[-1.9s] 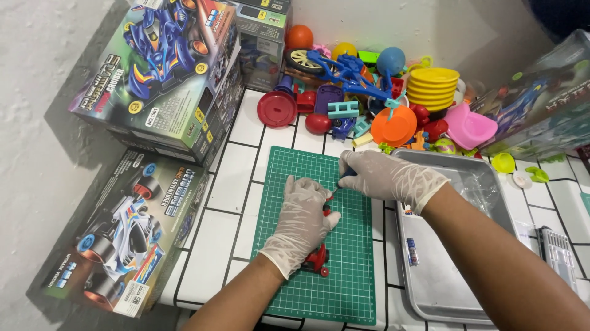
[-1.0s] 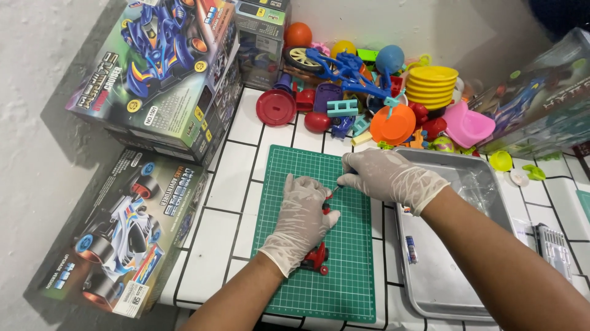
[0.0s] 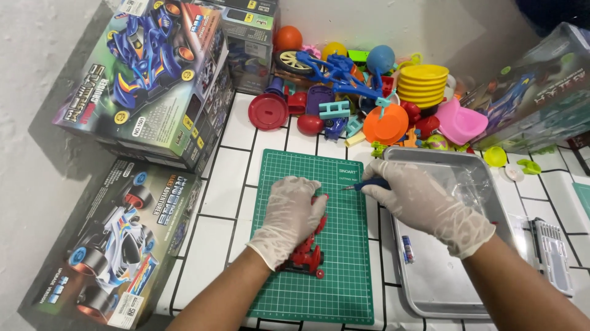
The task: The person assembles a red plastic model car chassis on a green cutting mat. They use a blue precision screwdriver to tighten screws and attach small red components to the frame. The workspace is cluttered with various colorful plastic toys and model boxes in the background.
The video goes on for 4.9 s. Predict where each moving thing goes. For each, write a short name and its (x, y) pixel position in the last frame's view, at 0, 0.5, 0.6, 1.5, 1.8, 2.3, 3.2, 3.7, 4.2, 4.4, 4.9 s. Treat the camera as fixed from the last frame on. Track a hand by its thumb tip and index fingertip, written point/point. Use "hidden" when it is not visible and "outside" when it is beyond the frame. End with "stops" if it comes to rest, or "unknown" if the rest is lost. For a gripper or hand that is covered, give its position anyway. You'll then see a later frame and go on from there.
red model car chassis: (305, 244) (301, 241) (300, 242) (298, 259) stops
blue precision screwdriver: (371, 185) (349, 198) (348, 200) (341, 224) (339, 223) (339, 220) (337, 220) (329, 212) stops
left hand: (328, 200)/(318, 190) (324, 205)/(318, 201) (323, 209)/(316, 203) (321, 222)/(322, 224) (320, 222)/(320, 224) (319, 222)/(321, 224) (322, 224)/(316, 225) (316, 219)/(318, 223) stops
right hand: (364, 189)/(363, 182) (352, 200)/(347, 193) (352, 202)/(346, 196) (347, 231)/(339, 216) (345, 230)/(337, 216) (344, 228)/(337, 215) (340, 225)/(340, 219) (332, 218)/(336, 206) (325, 215)/(339, 214) (322, 217)/(339, 211) (338, 221)/(341, 199)

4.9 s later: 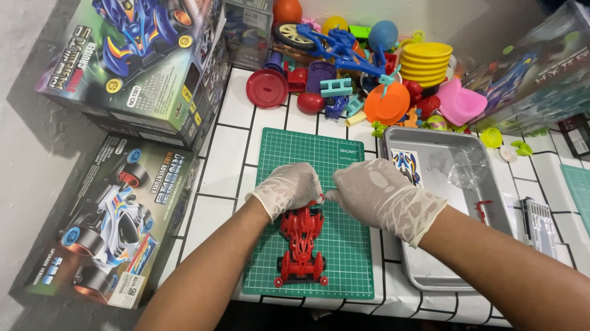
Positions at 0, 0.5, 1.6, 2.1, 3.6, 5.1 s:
red model car chassis: (301, 240) (302, 240) (302, 240) (302, 240) (303, 239) (309, 229)
blue precision screwdriver: (333, 190) (334, 188) (330, 193) (332, 193) hidden (371, 203)
left hand: (318, 201)/(320, 206) (318, 200)/(320, 206) (319, 201)/(319, 206) (321, 203)/(318, 205) (323, 201)/(321, 203) (315, 234)/(289, 187)
right hand: (342, 200)/(345, 178) (331, 190)/(343, 197) (334, 192)/(343, 199) (333, 191)/(340, 196) (330, 190)/(333, 200) (369, 208)/(359, 193)

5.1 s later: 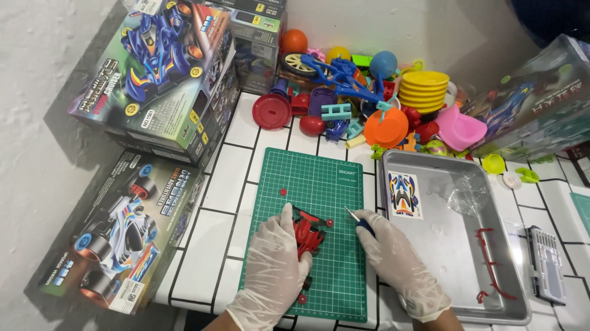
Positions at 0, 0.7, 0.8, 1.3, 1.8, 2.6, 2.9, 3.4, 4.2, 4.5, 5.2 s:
red model car chassis: (302, 246) (306, 240) (307, 239) (290, 241) (289, 238) (299, 242) (299, 241) (298, 241) (291, 248) stops
blue precision screwdriver: (362, 223) (368, 219) (361, 212) (327, 189) (331, 194) (339, 201) stops
small red roller: (283, 192) (283, 192) (283, 192) (283, 192) (297, 202) (322, 220) (321, 219) (326, 229) (325, 220) stops
left hand: (308, 252)/(284, 205) (307, 257)/(314, 208) (304, 258)/(320, 211) (289, 256)/(293, 221) (297, 259)/(292, 213) (314, 268)/(302, 224) (314, 268)/(303, 226) (322, 254)/(308, 213) (315, 217)/(317, 228) (313, 218)/(319, 229) (318, 220)/(321, 226)
right hand: (360, 229)/(353, 213) (364, 223)/(357, 211) (358, 215)/(353, 210) (322, 202)/(318, 187) (282, 192)/(285, 193) (324, 215)/(322, 218) (322, 215)/(321, 220) (322, 219)/(319, 220) (326, 222)/(322, 212) (325, 222)/(322, 214) (321, 221)/(319, 214)

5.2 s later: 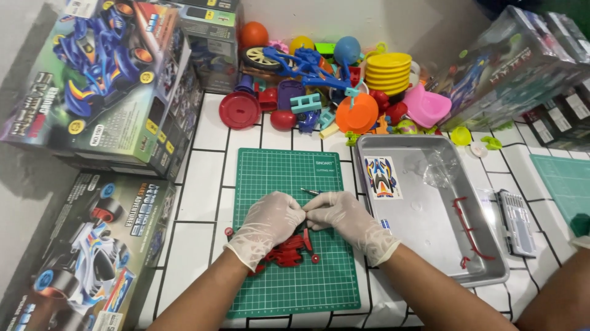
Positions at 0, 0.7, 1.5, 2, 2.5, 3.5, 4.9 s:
left hand: (300, 216)/(305, 222) (307, 213)/(304, 231) (305, 213)/(291, 226) (297, 216)/(290, 227) (301, 215)/(305, 224) (302, 218)/(306, 216) (295, 219)/(300, 231)
right hand: (304, 217)/(301, 209) (407, 260)/(397, 250) (392, 253)/(394, 251) (336, 226)/(333, 222) (310, 217)/(307, 215) (310, 217)/(306, 218) (316, 227)/(313, 223)

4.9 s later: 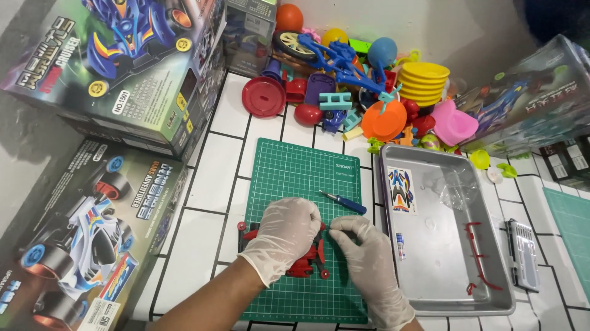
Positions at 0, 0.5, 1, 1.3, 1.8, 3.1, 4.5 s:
red model car chassis: (290, 255) (290, 256) (274, 252) stops
small red roller: (323, 226) (333, 230) (345, 234) (361, 250) (375, 271) (387, 304) (351, 237)
left hand: (309, 221)/(314, 234) (314, 222)/(312, 233) (339, 233)/(340, 240) (354, 251)/(359, 249) (366, 266)/(374, 264) (385, 299)/(389, 296) (344, 235)/(348, 236)
right hand: (333, 233)/(330, 228) (326, 229)/(324, 224) (347, 245)/(348, 239) (359, 261)/(363, 256) (370, 280)/(378, 272) (380, 315)/(388, 302) (352, 243)/(354, 232)

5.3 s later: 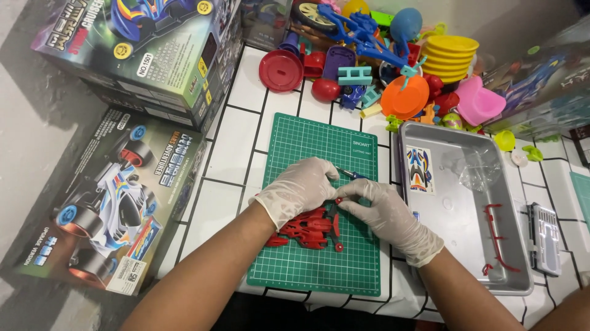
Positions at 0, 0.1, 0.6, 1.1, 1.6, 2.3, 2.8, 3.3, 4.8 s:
red model car chassis: (301, 227) (301, 227) (300, 228) (302, 228) (302, 229) (300, 226) (298, 233) (291, 245) (296, 237)
small red roller: (338, 200) (338, 202) (337, 201) (337, 202) (337, 200) (353, 210) (348, 219) (350, 225) (355, 219)
left hand: (335, 194)/(335, 176) (335, 195)/(335, 177) (331, 194)/(333, 179) (338, 196)/(336, 181) (339, 194)/(336, 181) (322, 205)/(322, 204) (338, 215)/(339, 215) (333, 218)/(337, 229) (350, 217)/(344, 224)
right hand: (337, 205)/(332, 196) (337, 205)/(332, 196) (336, 204)/(330, 196) (335, 205)/(331, 196) (332, 205)/(328, 196) (354, 213)/(352, 207) (352, 223)/(353, 218) (353, 227)/(355, 224) (354, 224)/(357, 219)

